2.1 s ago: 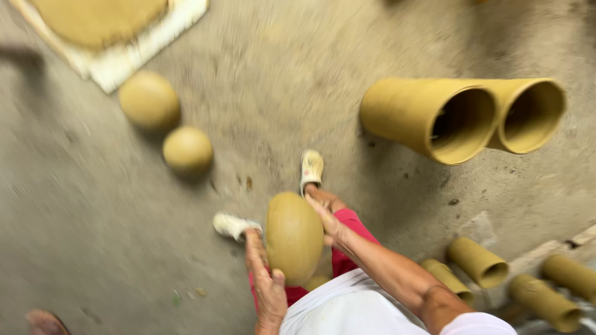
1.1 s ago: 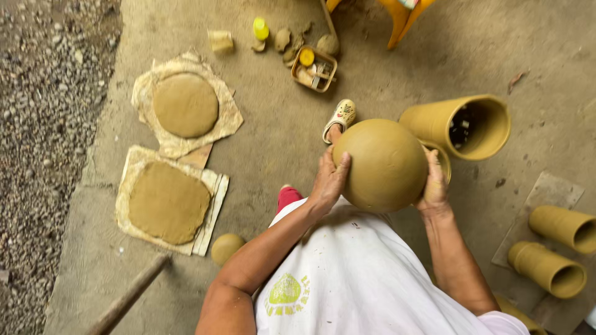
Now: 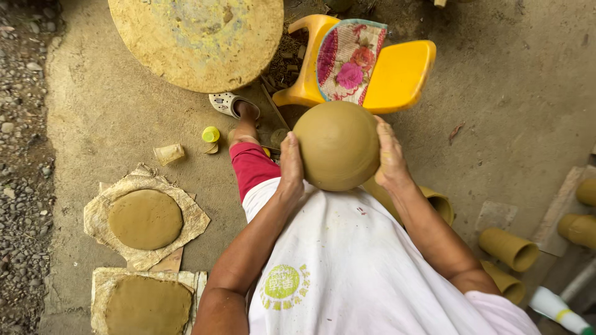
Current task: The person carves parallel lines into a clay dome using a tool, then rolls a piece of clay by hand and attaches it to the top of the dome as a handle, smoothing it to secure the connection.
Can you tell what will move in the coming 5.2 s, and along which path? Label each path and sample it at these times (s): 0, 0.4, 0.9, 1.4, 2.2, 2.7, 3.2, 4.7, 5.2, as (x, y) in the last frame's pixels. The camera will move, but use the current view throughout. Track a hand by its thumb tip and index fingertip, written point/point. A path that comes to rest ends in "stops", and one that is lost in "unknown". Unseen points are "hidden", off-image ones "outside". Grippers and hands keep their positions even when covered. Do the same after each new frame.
large smooth clay dome: (336, 146) (296, 143) (302, 120) (286, 91) (244, 67) (247, 61) (247, 61) (256, 53) (275, 43)
left hand: (290, 135)/(303, 134) (258, 147)/(268, 144) (269, 131)/(271, 130) (251, 126)/(257, 116) (221, 100)/(222, 102) (221, 130)/(207, 132) (232, 87)/(209, 99) (255, 58)/(221, 73) unknown
right hand: (383, 127)/(370, 118) (319, 105)/(315, 101) (315, 77)/(315, 74) (298, 57)/(294, 50) (256, 22)/(251, 22) outside (260, 15)/(252, 15) (264, 14)/(258, 17) (326, 22)/outside

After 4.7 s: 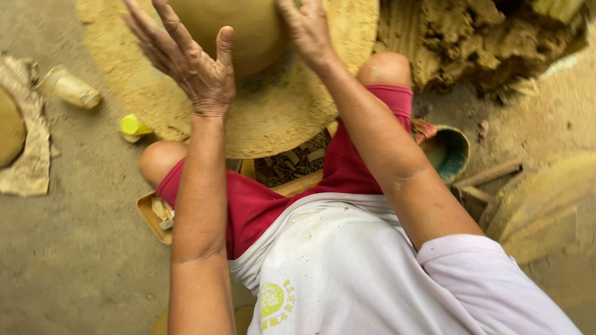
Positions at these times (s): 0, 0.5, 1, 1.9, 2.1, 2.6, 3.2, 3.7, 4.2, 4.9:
small thin carving stick: hidden hidden hidden hidden hidden (195, 182) (172, 205) (234, 220) (396, 259) (374, 132)
right hand: outside (342, 83)/(367, 33) (556, 85)/(578, 71) (380, 56)/(404, 33) (360, 51)/(380, 26) (381, 77)/(398, 49) (363, 88)/(376, 58) (347, 169)/(349, 157) (395, 250)/(401, 248) (364, 153)/(369, 151)

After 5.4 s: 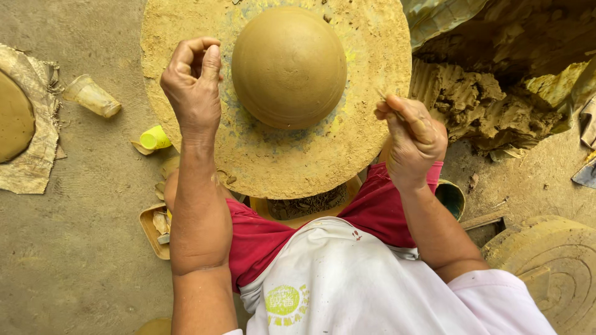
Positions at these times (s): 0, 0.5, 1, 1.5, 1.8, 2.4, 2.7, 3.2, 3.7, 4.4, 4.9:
small thin carving stick: (381, 95) (293, 29) (290, 24) (287, 32) (286, 36) (291, 56) (294, 62) (301, 60) (293, 29) (297, 56) (301, 67)
left hand: (213, 47)/(215, 46) (232, 59)/(231, 42) (231, 54)/(229, 38) (233, 51)/(235, 36) (234, 50)/(234, 37) (236, 53)/(235, 40) (237, 53)/(235, 40) (238, 55)/(235, 39) (239, 58)/(233, 39) (242, 60)/(233, 41) (289, 103)/(243, 22)
right hand: (383, 111)/(389, 99) (301, 35)/(298, 27) (295, 29)/(292, 20) (294, 35)/(288, 26) (292, 43)/(291, 37) (298, 65)/(295, 58) (302, 72)/(297, 65) (308, 60)/(302, 56) (300, 32)/(297, 25) (305, 66)/(301, 58) (313, 69)/(310, 63)

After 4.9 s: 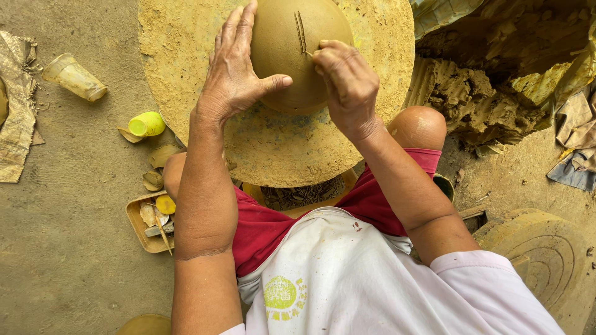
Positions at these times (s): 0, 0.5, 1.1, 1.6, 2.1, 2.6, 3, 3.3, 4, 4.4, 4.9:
small thin carving stick: (309, 54) (308, 16) (312, 38) (314, 56) (311, 18) (314, 29) (321, 53) hidden hidden hidden (298, 23)
left hand: (293, 91)/(250, 3) (293, 96)/(255, 10) (293, 96)/(256, 9) (293, 96)/(256, 9) (292, 99)/(255, 11) (293, 95)/(255, 10) (227, 30)/outside (180, 13)/outside (237, 46)/(207, 15) (282, 92)/(248, 9) (283, 92)/(246, 9)
right hand: (321, 56)/(319, 51) (316, 19)/(314, 12) (319, 47)/(319, 39) (324, 67)/(322, 60) (319, 21)/(318, 16) (319, 34)/(320, 28) (325, 63)/(324, 56) (409, 32)/(403, 28) (384, 39)/(379, 34) (309, 17)/(308, 10) (301, 24)/(302, 19)

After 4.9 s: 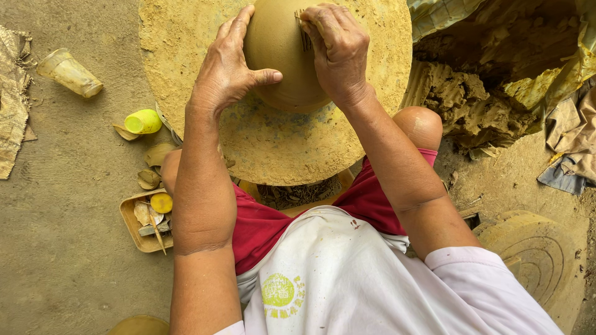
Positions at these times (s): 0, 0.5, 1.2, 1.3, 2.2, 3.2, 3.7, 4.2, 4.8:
small thin carving stick: (300, 19) (306, 47) (318, 12) (316, 14) (321, 42) (320, 69) hidden hidden hidden
left hand: (283, 88)/(248, 5) (282, 87)/(247, 4) (283, 87)/(248, 6) (284, 87)/(248, 5) (284, 89)/(249, 5) (313, 71)/(313, 50) unknown
right hand: (303, 20)/(304, 14) (311, 54)/(311, 48) (325, 17)/(324, 11) (324, 16)/(324, 10) (327, 52)/(328, 45) (319, 67)/(320, 63) (381, 35)/(393, 22) (420, 70)/(422, 61) (456, 124)/(455, 124)

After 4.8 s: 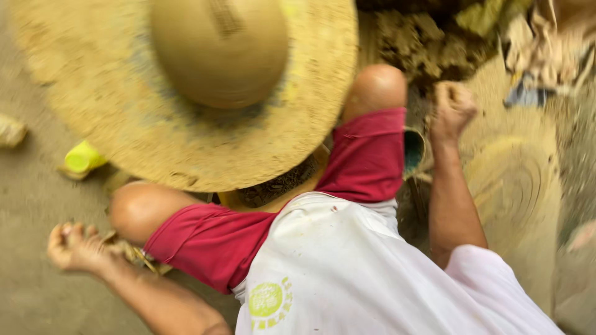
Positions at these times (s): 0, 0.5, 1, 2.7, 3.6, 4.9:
right hand: (442, 85)/(440, 85) (387, 151)/(386, 152) (380, 156)/(380, 158) outside outside (436, 52)/(444, 42)

